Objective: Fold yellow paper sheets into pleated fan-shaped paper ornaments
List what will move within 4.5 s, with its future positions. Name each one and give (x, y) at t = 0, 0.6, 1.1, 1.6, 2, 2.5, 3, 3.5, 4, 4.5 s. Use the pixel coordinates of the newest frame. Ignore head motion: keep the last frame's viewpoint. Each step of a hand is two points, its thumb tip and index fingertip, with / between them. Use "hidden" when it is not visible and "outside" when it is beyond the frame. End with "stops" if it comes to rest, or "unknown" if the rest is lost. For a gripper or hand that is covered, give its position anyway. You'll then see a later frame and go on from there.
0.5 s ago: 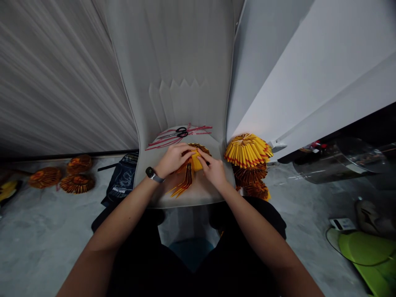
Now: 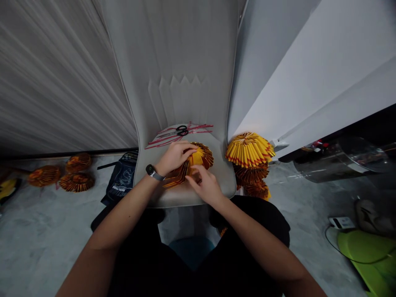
right hand: (189, 176)/(190, 168) (188, 175)/(184, 168) (191, 180)/(181, 175) (194, 181)/(185, 177) (199, 165)/(198, 167) (199, 158)/(199, 166) (198, 162)/(196, 164) (197, 164)/(196, 153) (197, 169)/(195, 162) (200, 164)/(201, 168)

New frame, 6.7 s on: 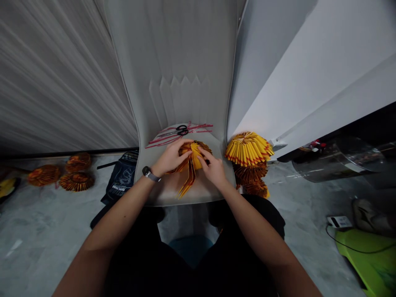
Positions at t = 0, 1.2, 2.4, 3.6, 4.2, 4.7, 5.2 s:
yellow pleated paper ornament: (194, 160) (193, 164) (195, 167) stops
left hand: (191, 152)/(194, 142) (193, 153)/(199, 147) (194, 154)/(198, 147) (195, 154)/(196, 153) (194, 153)/(195, 153) (195, 155)/(198, 152) (193, 155)/(198, 153)

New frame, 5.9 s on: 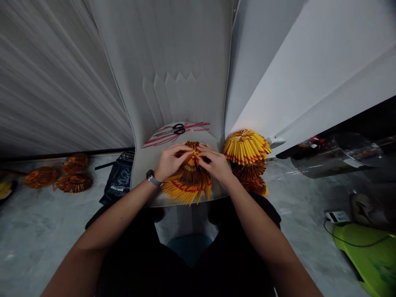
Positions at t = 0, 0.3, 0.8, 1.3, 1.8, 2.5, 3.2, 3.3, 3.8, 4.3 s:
left hand: (192, 153)/(193, 151) (194, 153)/(194, 151) (193, 153)/(193, 150) (189, 151)/(191, 147) (183, 156)/(185, 149) (189, 156)/(197, 149) (193, 160)/(195, 148) (192, 159)/(196, 148) (192, 157)/(193, 149) (187, 161)/(195, 150)
right hand: (198, 158)/(195, 157) (198, 158)/(196, 157) (197, 158)/(195, 154) (198, 157)/(195, 155) (196, 160)/(195, 152) (202, 167)/(200, 166) (204, 172)/(200, 167) (202, 166)/(201, 165) (199, 162)/(199, 161) (202, 164)/(198, 161)

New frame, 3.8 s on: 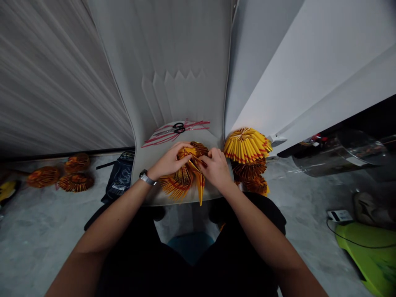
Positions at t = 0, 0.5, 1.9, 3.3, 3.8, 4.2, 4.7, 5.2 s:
left hand: (192, 156)/(193, 148) (187, 160)/(195, 149) (191, 162)/(192, 161) (197, 163)/(199, 160) (191, 166)/(185, 162) (189, 164)/(188, 163) (195, 166)/(198, 165) (196, 167)/(198, 166)
right hand: (199, 161)/(199, 160) (203, 163)/(198, 160) (212, 157)/(204, 152) (201, 153)/(196, 151) (204, 155)/(200, 153) (206, 157)/(202, 154) (202, 155)/(198, 153) (202, 155)/(198, 153)

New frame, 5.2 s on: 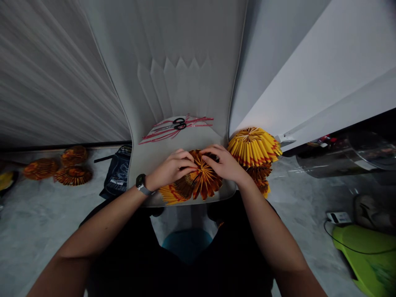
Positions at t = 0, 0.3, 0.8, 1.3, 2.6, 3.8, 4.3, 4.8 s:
yellow pleated paper ornament: (196, 174) (195, 174) (195, 174) (194, 174) (188, 177) stops
left hand: (196, 171)/(199, 169) (196, 170)/(201, 168) (196, 168)/(197, 166) (196, 168)/(197, 163) (187, 168)/(187, 167) (188, 166)/(190, 165) (193, 167)/(197, 167) (192, 165)/(193, 164)
right hand: (203, 157)/(199, 154) (203, 157)/(199, 154) (200, 158)/(197, 154) (199, 159)/(196, 154) (193, 161)/(193, 161) (199, 159)/(195, 159) (201, 170)/(193, 158) (200, 167)/(195, 165)

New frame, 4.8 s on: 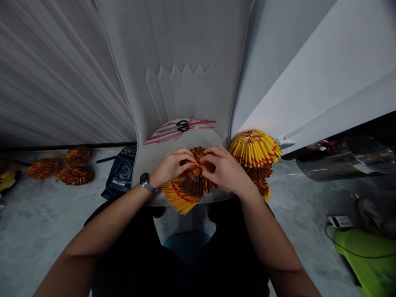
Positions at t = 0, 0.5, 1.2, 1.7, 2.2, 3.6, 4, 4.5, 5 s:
right hand: (204, 166)/(199, 164) (201, 162)/(198, 163) (202, 165)/(198, 165) (202, 167)/(200, 167) (201, 169)/(199, 163) (204, 162)/(201, 161) (199, 161)/(198, 156) (200, 158)/(193, 157) (200, 159)/(192, 157)

